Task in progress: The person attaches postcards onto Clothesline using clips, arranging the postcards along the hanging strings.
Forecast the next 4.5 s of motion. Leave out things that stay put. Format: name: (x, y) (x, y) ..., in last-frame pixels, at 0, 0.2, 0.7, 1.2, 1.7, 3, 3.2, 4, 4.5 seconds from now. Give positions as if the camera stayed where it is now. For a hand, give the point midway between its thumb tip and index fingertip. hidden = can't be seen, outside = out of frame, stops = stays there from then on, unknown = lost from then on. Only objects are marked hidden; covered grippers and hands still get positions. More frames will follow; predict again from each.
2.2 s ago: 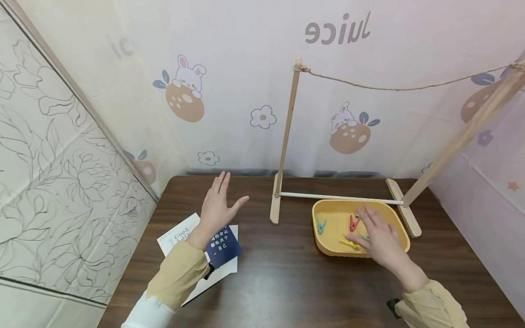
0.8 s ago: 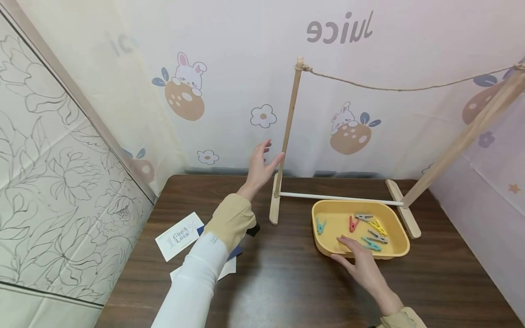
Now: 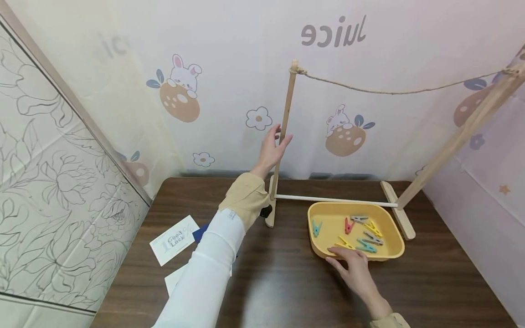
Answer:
wooden clothesline stand with twine: (282, 138) (282, 137) (279, 137) (275, 137) (264, 138) (235, 138) (232, 138) (222, 138) (223, 138)
yellow plastic tray of clips: (355, 231) (355, 231) (355, 231) (354, 231) (351, 232) (326, 227) (322, 226) (316, 224) (317, 223)
left hand: (294, 128) (295, 128) (290, 129) (286, 130) (275, 130) (245, 132) (241, 133) (232, 133) (232, 133)
right hand: (336, 256) (336, 256) (336, 258) (336, 259) (331, 257) (305, 254) (302, 253) (296, 251) (296, 251)

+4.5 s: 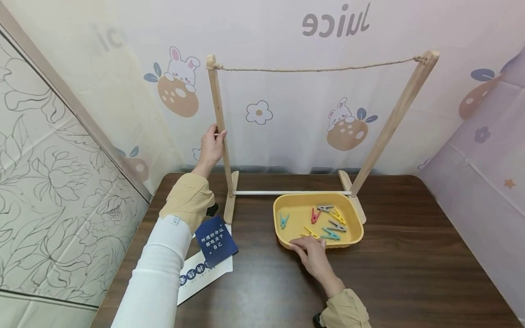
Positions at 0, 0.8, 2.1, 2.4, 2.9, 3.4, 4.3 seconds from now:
left hand: (231, 128) (232, 129) (249, 173) (263, 192) (278, 217) (283, 227) (286, 229)
right hand: (297, 247) (298, 247) (311, 233) (318, 225) (327, 214) (327, 209) (323, 215)

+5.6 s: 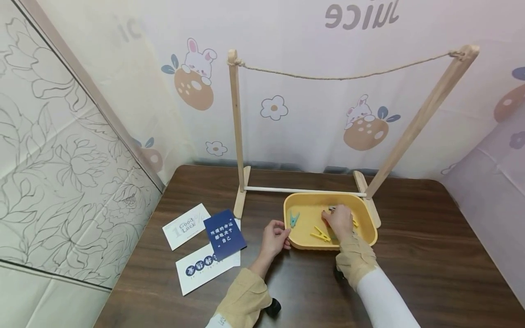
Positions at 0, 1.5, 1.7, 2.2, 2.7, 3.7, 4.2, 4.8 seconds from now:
left hand: (296, 229) (296, 228) (296, 229) (296, 229) (283, 233) (234, 231) (225, 232) (224, 234)
right hand: (336, 218) (340, 219) (341, 218) (344, 220) (343, 225) (343, 229) stops

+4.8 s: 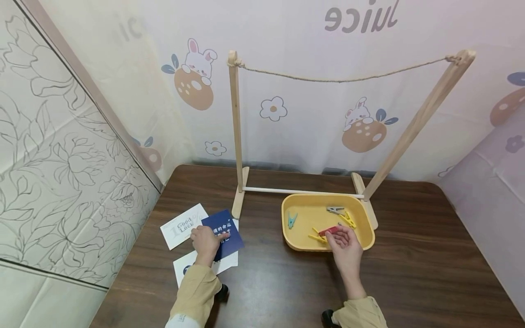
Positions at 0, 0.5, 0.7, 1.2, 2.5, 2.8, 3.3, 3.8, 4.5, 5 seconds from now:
red clothespin: (329, 231) (329, 232) (329, 232) (328, 232) (325, 228) (322, 221) (314, 205) (309, 183) (295, 152) (286, 131)
dark blue postcard with white text: (222, 233) (222, 235) (222, 235) (224, 226) (240, 212) (241, 210) (242, 203) (245, 194) (249, 182) (253, 172)
left hand: (222, 234) (220, 237) (218, 237) (218, 225) (235, 209) (236, 207) (238, 199) (239, 190) (243, 179) (246, 170)
right hand: (341, 232) (341, 232) (340, 232) (339, 233) (335, 229) (332, 221) (324, 206) (318, 184) (303, 149) (293, 128)

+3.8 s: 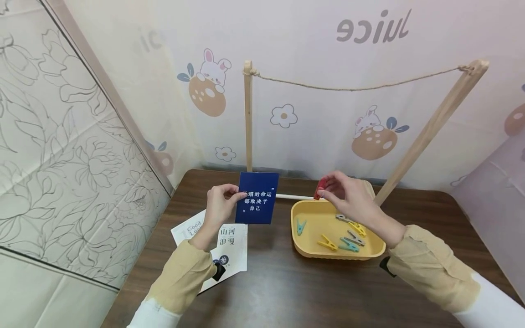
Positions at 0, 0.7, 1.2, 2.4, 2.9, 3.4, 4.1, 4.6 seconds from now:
red clothespin: (321, 189) (308, 157) (299, 136) (285, 89) (280, 74) (279, 66) (274, 64) (274, 66)
dark blue postcard with white text: (257, 198) (262, 186) (266, 177) (272, 153) (273, 141) (272, 129) (270, 115) (270, 112)
left hand: (251, 195) (255, 183) (259, 175) (264, 150) (265, 137) (263, 126) (262, 111) (262, 108)
right hand: (330, 189) (316, 155) (307, 134) (295, 83) (290, 67) (288, 58) (283, 54) (284, 54)

